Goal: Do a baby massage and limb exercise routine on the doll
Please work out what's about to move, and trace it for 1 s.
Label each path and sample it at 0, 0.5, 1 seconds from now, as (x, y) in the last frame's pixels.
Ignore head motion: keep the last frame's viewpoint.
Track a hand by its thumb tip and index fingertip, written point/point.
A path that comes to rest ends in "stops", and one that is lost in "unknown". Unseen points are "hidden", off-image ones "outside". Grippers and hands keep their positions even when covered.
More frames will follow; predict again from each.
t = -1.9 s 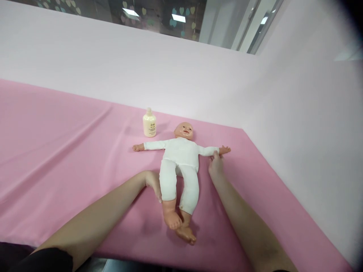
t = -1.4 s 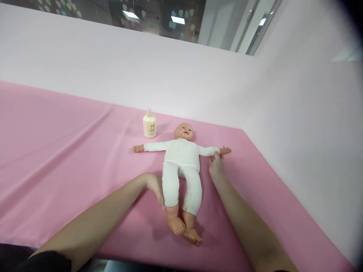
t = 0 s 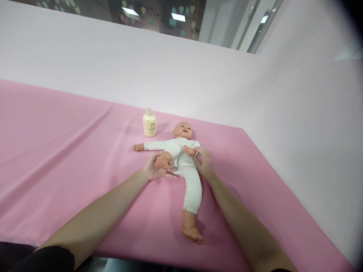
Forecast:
left hand: (161, 152)/(169, 164) (163, 174)/(170, 183) (150, 178)/(165, 186)
right hand: (194, 157)/(194, 150) (214, 149)/(216, 146) (214, 149)/(217, 147)

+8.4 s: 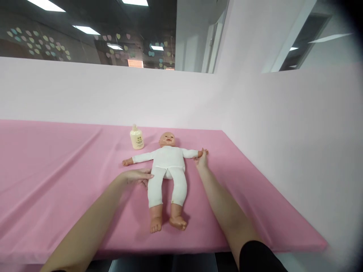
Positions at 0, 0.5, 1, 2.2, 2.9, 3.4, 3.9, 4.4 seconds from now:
left hand: (155, 175)/(154, 177) (194, 146)/(190, 146) (197, 148)/(196, 153) (196, 147)/(197, 150) (197, 150)/(197, 152) (196, 148)/(195, 152) stops
right hand: (205, 148)/(200, 148) (195, 148)/(191, 147) (195, 148)/(192, 149) (190, 150)/(189, 150) (191, 148)/(190, 149) unknown

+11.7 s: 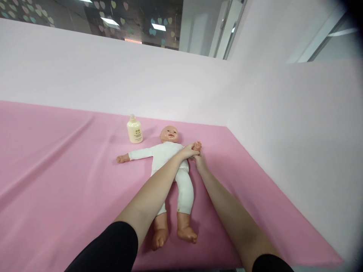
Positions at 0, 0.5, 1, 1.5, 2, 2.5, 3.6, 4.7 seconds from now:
left hand: (199, 154)/(201, 149) (198, 154)/(201, 147) (196, 154)/(201, 146) (197, 156)/(202, 149) (202, 144)/(200, 148) (203, 144)/(202, 149) (200, 148)/(204, 146) (202, 148)/(202, 147)
right hand: (190, 150)/(193, 143) (192, 155)/(194, 143) (193, 155)/(195, 142) (199, 146)/(196, 143) stops

